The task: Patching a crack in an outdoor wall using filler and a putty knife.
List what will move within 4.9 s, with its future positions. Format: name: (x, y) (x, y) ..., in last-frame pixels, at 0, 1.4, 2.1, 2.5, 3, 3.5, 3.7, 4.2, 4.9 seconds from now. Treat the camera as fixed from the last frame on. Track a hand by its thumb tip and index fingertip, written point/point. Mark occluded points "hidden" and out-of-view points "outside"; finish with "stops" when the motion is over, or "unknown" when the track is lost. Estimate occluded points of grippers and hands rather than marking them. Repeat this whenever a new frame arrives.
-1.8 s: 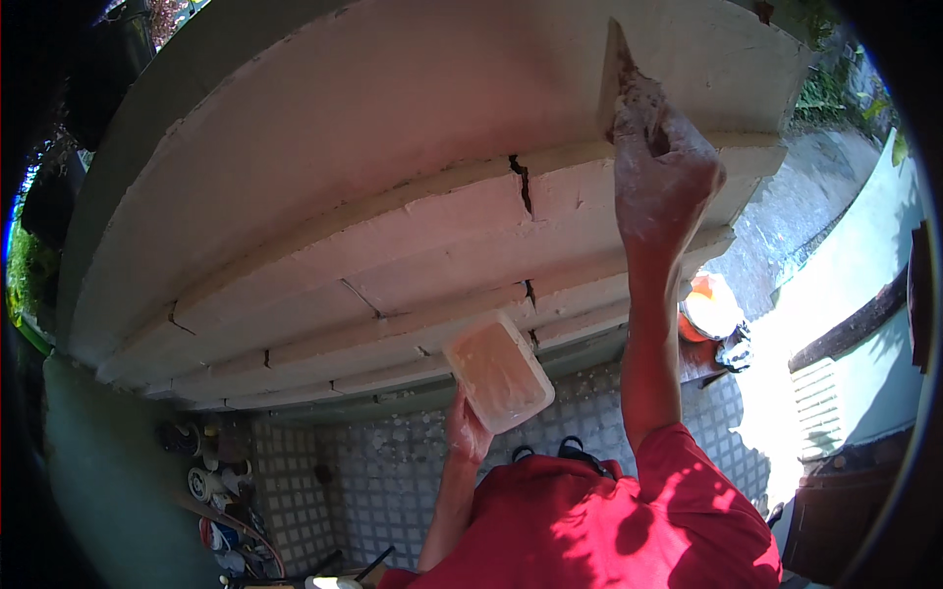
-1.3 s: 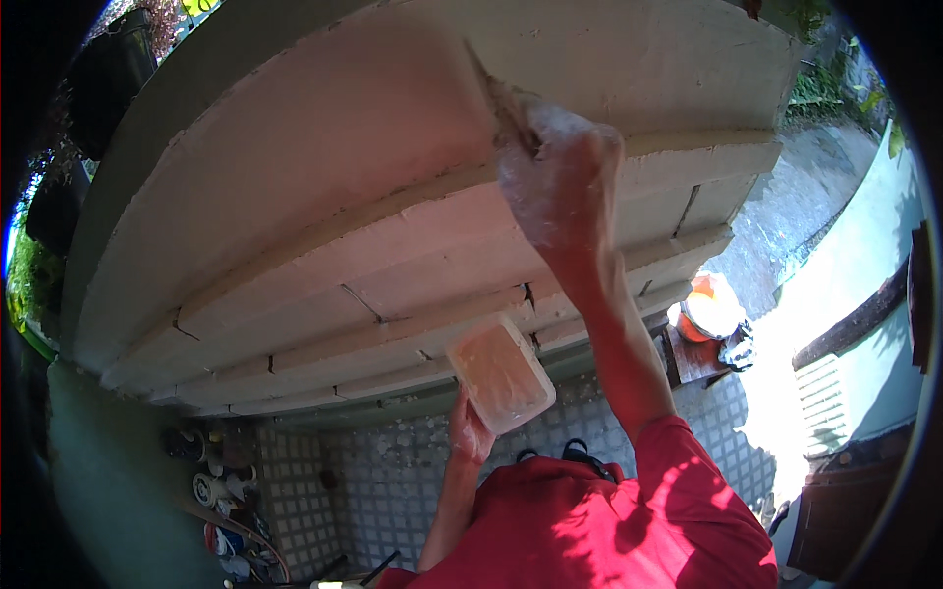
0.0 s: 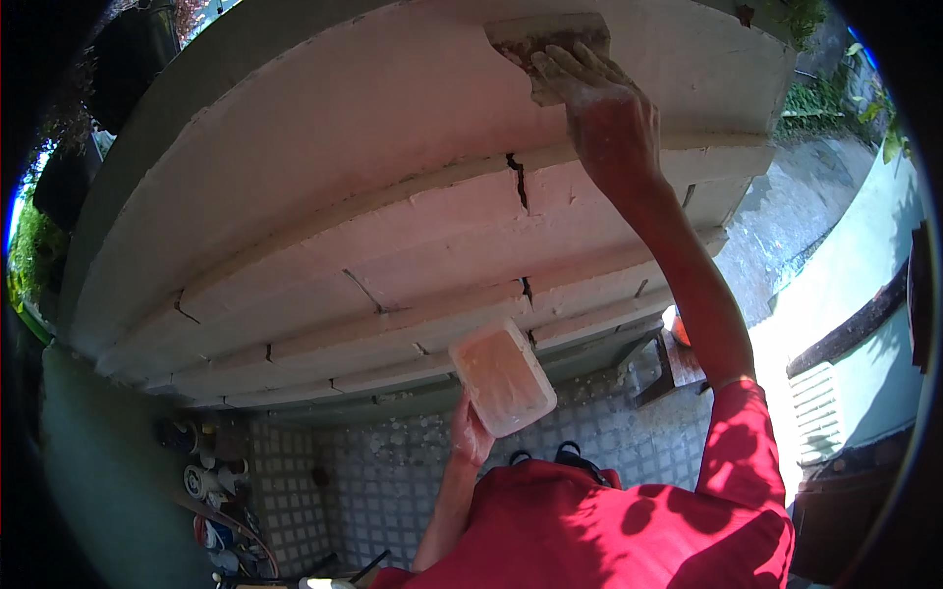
translucent plastic filler tub: (502, 378) hidden hidden (487, 387) (483, 388) hidden hidden hidden (514, 373)
wide putty knife: (548, 49) (598, 31) (544, 96) (588, 42) (580, 26) (591, 56) (547, 122) (553, 98) (546, 356)
right hand: (579, 101)/(553, 76) (582, 63)/(574, 47) (569, 137)/(541, 112) (573, 85)/(576, 79) (560, 74)/(561, 62) (590, 101)/(582, 79) (573, 156)/(546, 138) (581, 140)/(550, 116) (567, 348)/(568, 336)

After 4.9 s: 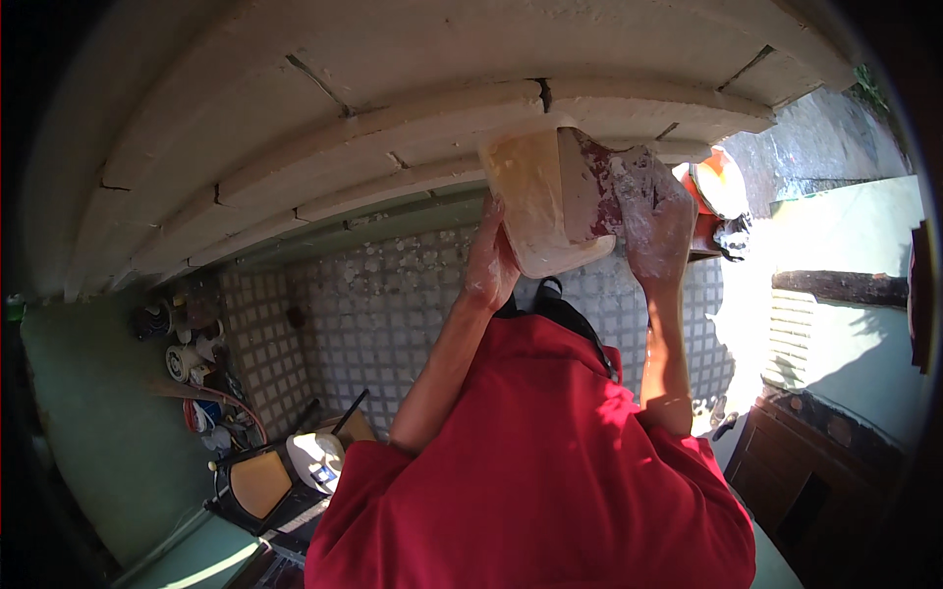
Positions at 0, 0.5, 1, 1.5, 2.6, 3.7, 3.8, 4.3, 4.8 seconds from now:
translucent plastic filler tub: (536, 199) (563, 213) (630, 209) (658, 200) (658, 197) (618, 183) stops
wide putty knife: (592, 186) (571, 212) (659, 205) (671, 209) (707, 193) hidden hidden hidden hidden
left hand: (496, 199)/(516, 180) (530, 209)/(541, 188) (603, 208)/(602, 189) (640, 201)/(626, 181) (636, 193)/(632, 179) (582, 182)/(589, 168) (585, 178)/(592, 165) (591, 185)/(597, 172) (582, 189)/(589, 174)
right hand: (625, 182)/(622, 166) (592, 208)/(593, 192) (681, 194)/(672, 178) (686, 193)/(674, 183) (732, 188)/(714, 175) unknown

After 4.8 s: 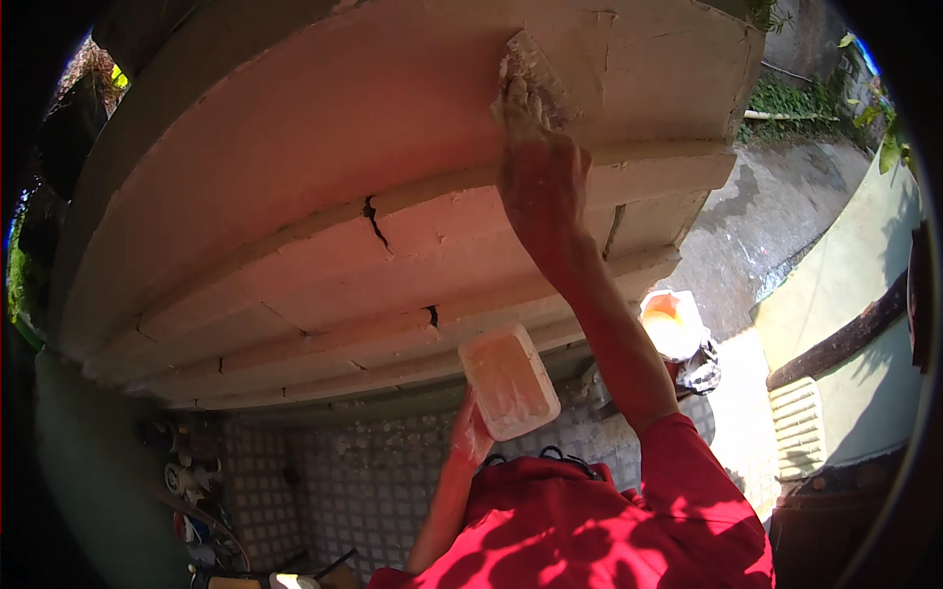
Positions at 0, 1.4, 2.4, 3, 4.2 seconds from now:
wide putty knife: (530, 84) (622, 89) (481, 115) (551, 52) (563, 38)
right hand: (529, 143)/(522, 104) (650, 146)/(637, 106) (516, 167)/(510, 143) (567, 95)/(557, 78) (571, 110)/(552, 72)

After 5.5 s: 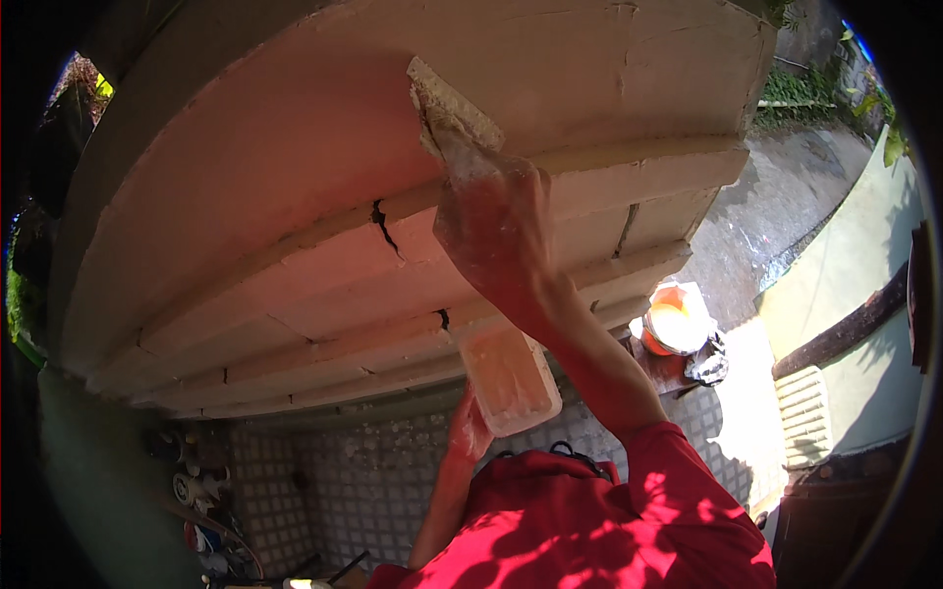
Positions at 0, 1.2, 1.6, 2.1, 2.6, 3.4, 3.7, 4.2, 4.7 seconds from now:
translucent plastic filler tub: (510, 377) (492, 389) (501, 381) (506, 380) (502, 379) (499, 379) (505, 380) (494, 375) (490, 372)
wide putty knife: (449, 110) (477, 120) (486, 138) (529, 175) (535, 185) (590, 70) (369, 126) (371, 86) (433, 83)
left hand: (466, 387)/(481, 369) (451, 401)/(468, 382) (458, 393)/(473, 375) (464, 389)/(481, 373) (463, 388)/(477, 370) (457, 388)/(473, 371) (459, 383)/(475, 365) (451, 384)/(468, 365) (448, 381)/(465, 362)
right hand: (462, 173)/(455, 138) (511, 173)/(497, 135) (514, 199)/(484, 157) (549, 215)/(525, 172) (566, 214)/(543, 176) (580, 110)/(570, 74) (439, 177)/(427, 137) (388, 160)/(380, 117) (432, 157)/(415, 112)

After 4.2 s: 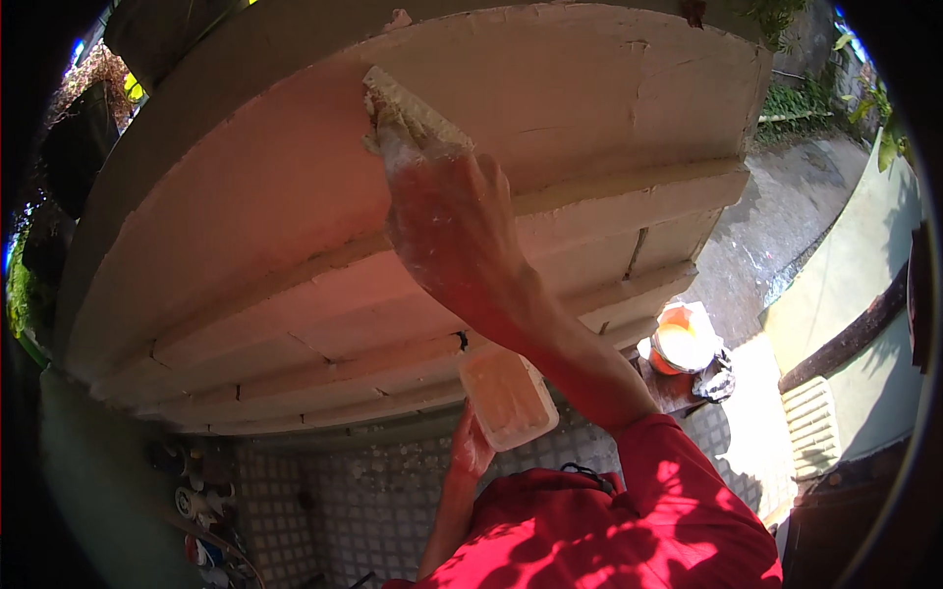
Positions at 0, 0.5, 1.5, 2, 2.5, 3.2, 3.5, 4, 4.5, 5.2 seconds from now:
translucent plastic filler tub: (508, 395) (505, 392) (502, 398) (508, 397) (516, 395) (560, 406) (592, 396) (630, 384) (636, 380) (636, 379)
wide putty knife: (408, 116) (462, 116) (615, 90) (285, 216) (554, 379) (575, 410) (606, 398) (645, 369) (658, 368) (653, 412)
right hand: (422, 187)/(416, 146) (461, 185)/(446, 143) (597, 129)/(589, 97) (328, 267)/(308, 238) (579, 382)/(587, 365) (602, 397)/(600, 376) (630, 389)/(626, 367) (666, 357)/(660, 337) (689, 365)/(679, 345) (667, 409)/(648, 404)

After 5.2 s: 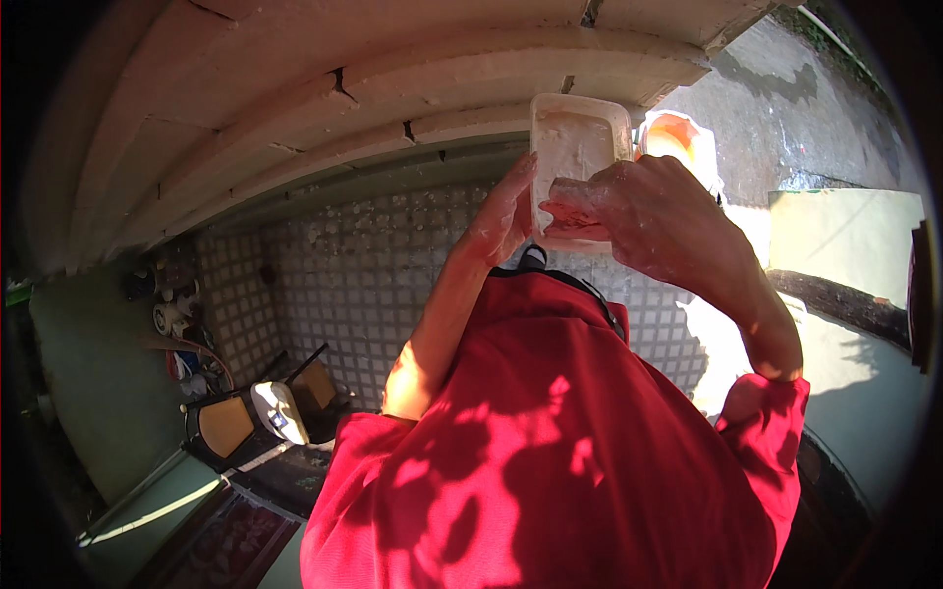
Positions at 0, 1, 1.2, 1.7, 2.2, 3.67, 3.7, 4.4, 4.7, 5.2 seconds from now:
translucent plastic filler tub: (579, 165) (571, 172) (572, 161) (578, 152) (577, 145) (509, 158) (509, 160) hidden hidden hidden
wide putty knife: (575, 218) (589, 159) (597, 158) (582, 157) (622, 118) hidden hidden hidden hidden hidden
left hand: (533, 159)/(558, 154) (522, 160)/(553, 153) (522, 154)/(548, 142) (535, 146)/(558, 135) (531, 132)/(560, 120) (458, 162)/(484, 144) (457, 164)/(483, 145) unknown
right hand: (599, 223)/(570, 202) (611, 154)/(606, 129) (631, 148)/(619, 117) (608, 145)/(609, 123) (666, 124)/(664, 98) unknown

